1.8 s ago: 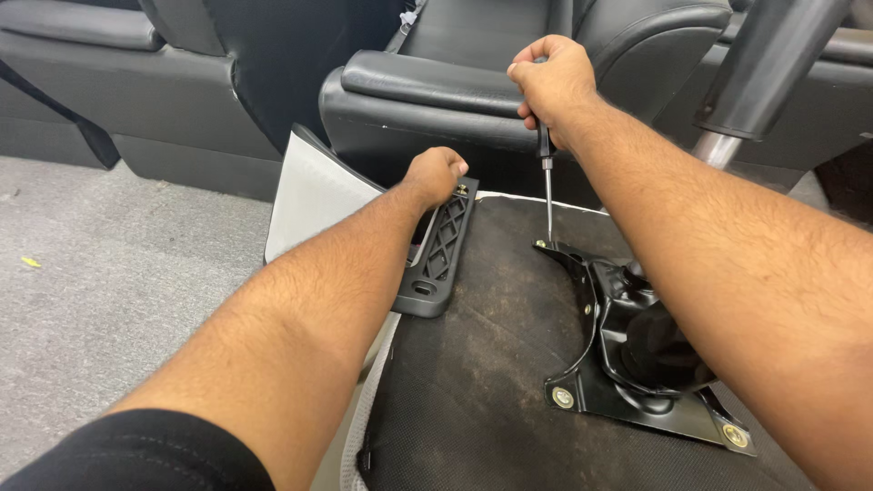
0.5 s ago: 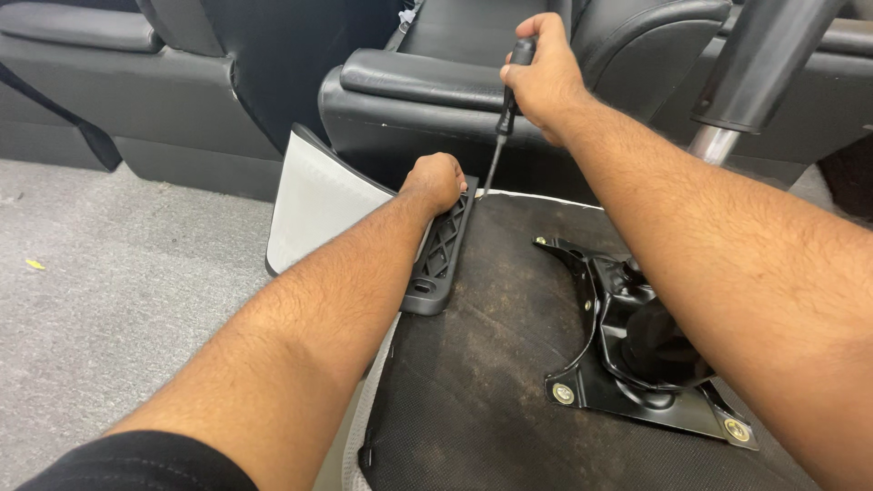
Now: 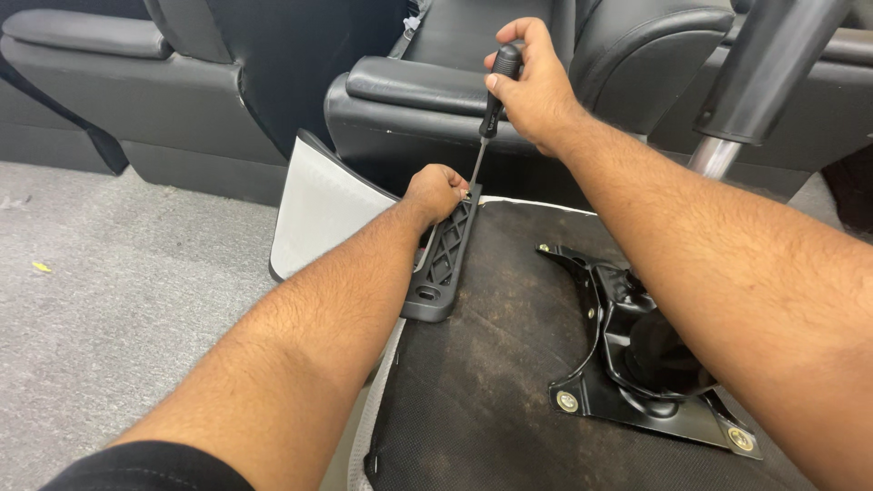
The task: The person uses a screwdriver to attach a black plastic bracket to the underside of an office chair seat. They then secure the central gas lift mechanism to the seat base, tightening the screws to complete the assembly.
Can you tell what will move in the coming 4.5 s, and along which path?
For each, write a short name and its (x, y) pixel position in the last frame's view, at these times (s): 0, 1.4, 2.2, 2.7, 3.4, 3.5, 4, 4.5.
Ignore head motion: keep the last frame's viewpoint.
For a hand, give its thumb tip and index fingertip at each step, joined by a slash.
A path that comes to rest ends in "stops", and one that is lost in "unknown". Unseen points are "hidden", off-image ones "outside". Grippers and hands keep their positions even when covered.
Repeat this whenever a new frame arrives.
right hand: (490, 81)/(497, 37) (502, 88)/(504, 33) (491, 75)/(511, 45) (508, 81)/(546, 55) (491, 82)/(516, 49) (489, 85)/(518, 54) (504, 92)/(525, 53) (498, 84)/(523, 56)

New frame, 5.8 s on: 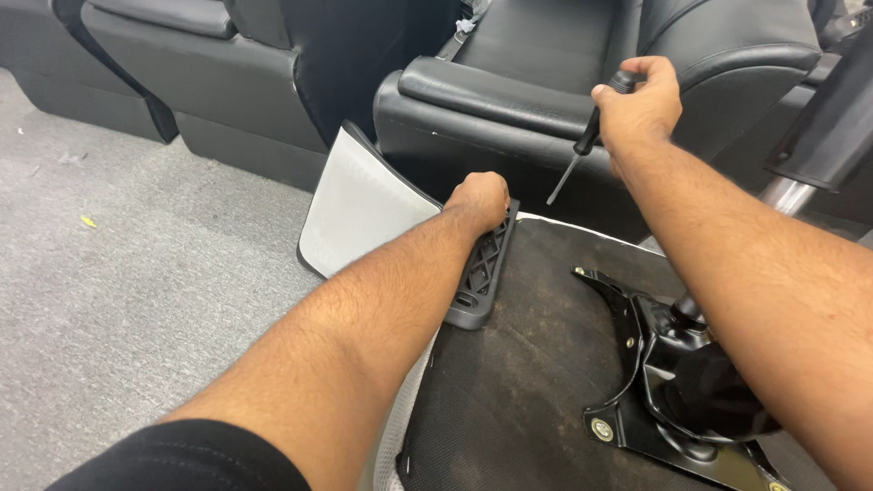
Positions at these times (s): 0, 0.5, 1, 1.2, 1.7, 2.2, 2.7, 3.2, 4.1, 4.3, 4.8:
black-handled screwdriver: (588, 138) (571, 140) (565, 140) (555, 138) (552, 137) (546, 137) (543, 136) (548, 138) stops
right hand: (597, 95)/(623, 73) (589, 89)/(615, 68) (579, 88)/(606, 67) (566, 89)/(592, 64) (564, 89)/(588, 62) (554, 92)/(577, 64) (564, 93)/(582, 63) (570, 89)/(582, 63) (582, 82)/(598, 55) (551, 74)/(579, 59) (579, 82)/(583, 63)

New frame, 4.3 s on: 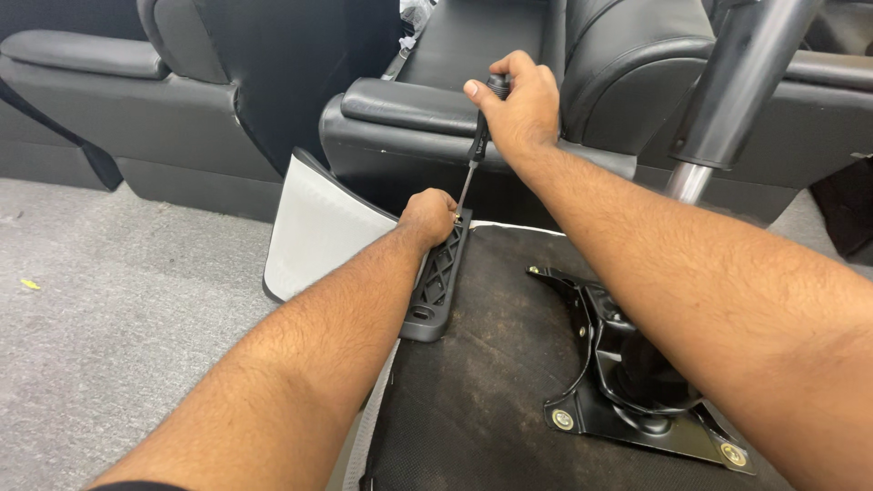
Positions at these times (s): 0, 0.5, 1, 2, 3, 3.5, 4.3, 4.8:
black-handled screwdriver: (479, 146) (484, 144) (482, 146) (486, 148) (487, 146) (488, 146) (501, 139) (502, 138)
right hand: (474, 87)/(498, 70) (501, 91)/(503, 73) (500, 88)/(501, 68) (505, 88)/(527, 54) (508, 85)/(518, 59) (501, 95)/(518, 63) (515, 91)/(530, 67) (518, 87)/(532, 63)

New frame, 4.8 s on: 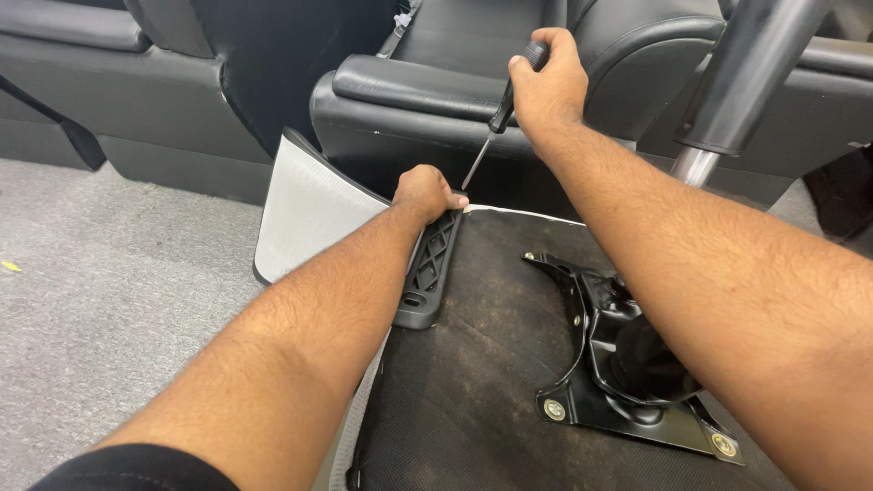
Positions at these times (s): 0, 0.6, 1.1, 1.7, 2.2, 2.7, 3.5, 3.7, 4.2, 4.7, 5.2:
black-handled screwdriver: (501, 117) (508, 137) (512, 146) (511, 144) (504, 146) (494, 140) (478, 179) (511, 186) (509, 243) (493, 302) (505, 302)
black plastic armrest bracket: (431, 261) (433, 278) (435, 275) (434, 283) (432, 256) (438, 252) (433, 255) (428, 254) (435, 247) stops
office chair seat with gas lift: (573, 363) (573, 363) (573, 363) (573, 363) (573, 363) (573, 363) (573, 363) (573, 363) (573, 363) (593, 403) (609, 407)
left hand: (459, 205)/(444, 203) (463, 203)/(466, 203) (460, 207)/(464, 203) (464, 206)/(464, 204) (432, 153)/(428, 172) (447, 195)/(427, 208) (434, 223)/(423, 230) (431, 227)/(419, 230) (420, 229)/(421, 229) (432, 215)/(422, 226) (469, 234)/(458, 256)
right hand: (518, 62)/(534, 37) (524, 81)/(540, 58) (527, 99)/(541, 78) (528, 104)/(543, 85) (526, 92)/(539, 74) (511, 83)/(516, 66) (497, 116)/(531, 78) (550, 127)/(585, 95) (532, 161)/(518, 162) (457, 247)/(462, 240) (468, 246)/(478, 238)

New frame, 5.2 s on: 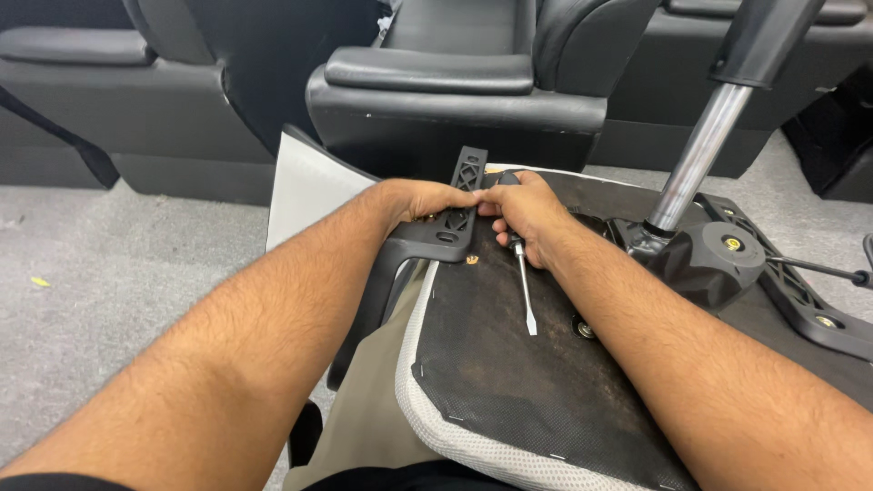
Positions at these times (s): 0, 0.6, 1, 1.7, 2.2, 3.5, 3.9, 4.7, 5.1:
black-handled screwdriver: (518, 245) (515, 248) (507, 246) (509, 256) (516, 257) outside (827, 177) (735, 246) (744, 230)
black plastic armrest bracket: (450, 218) (365, 242) (329, 214) (331, 246) (355, 265) (383, 275) stops
office chair seat with gas lift: (621, 316) (602, 306) (580, 292) (586, 293) (592, 298) (651, 348) (643, 340) (628, 330) (616, 332)
left hand: (480, 193)/(471, 218) (387, 212)/(377, 236) (335, 184)/(337, 207) (331, 233)/(327, 243) (358, 257)/(364, 268) (628, 247)/(619, 243) (628, 238)/(626, 236) (666, 222)/(644, 216) (687, 185)/(658, 195)
right hand: (481, 196)/(490, 191) (481, 193)/(479, 188) (471, 192)/(473, 185) (471, 194)/(475, 188) (479, 197)/(485, 189) outside (721, 266)/(745, 267) (720, 271)/(741, 264) (719, 244)/(763, 232)

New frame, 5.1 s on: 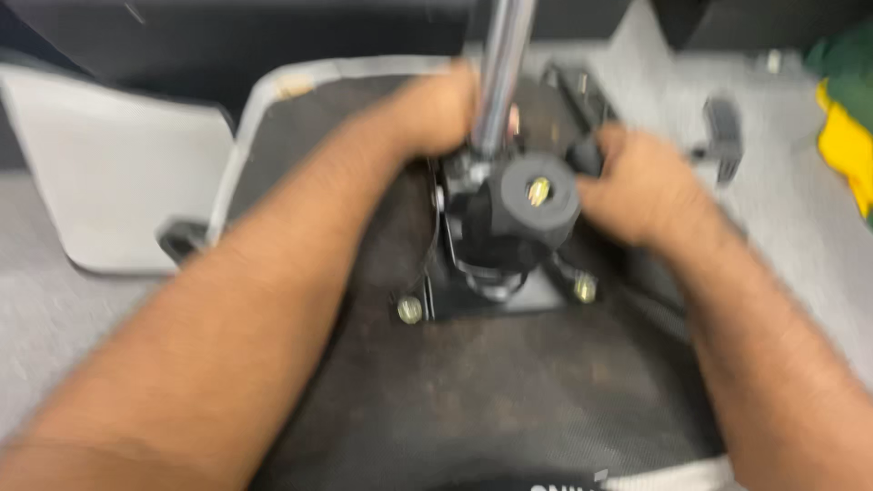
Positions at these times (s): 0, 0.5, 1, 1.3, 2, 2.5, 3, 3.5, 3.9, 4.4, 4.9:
black-handled screwdriver: (587, 157) (712, 164) (763, 123) (768, 121) (764, 125) (751, 125) (733, 119) (743, 120) (751, 129) (747, 127) (742, 135)
office chair seat with gas lift: (477, 280) (501, 280) (504, 295) (505, 295) (502, 287) stops
left hand: (526, 113)/(504, 126) (518, 148)/(504, 151) (522, 153)/(507, 154) (525, 152)/(508, 154) (523, 154)/(504, 160) (522, 150)/(504, 152) stops
right hand: (563, 176)/(605, 156) (710, 74)/(721, 63) (860, 40)/outside (842, 40)/outside (821, 29)/outside (809, 23)/outside (773, 25)/outside (764, 28)/(846, 9) (792, 63)/(784, 61) (792, 40)/(781, 36) (772, 82)/(779, 55)

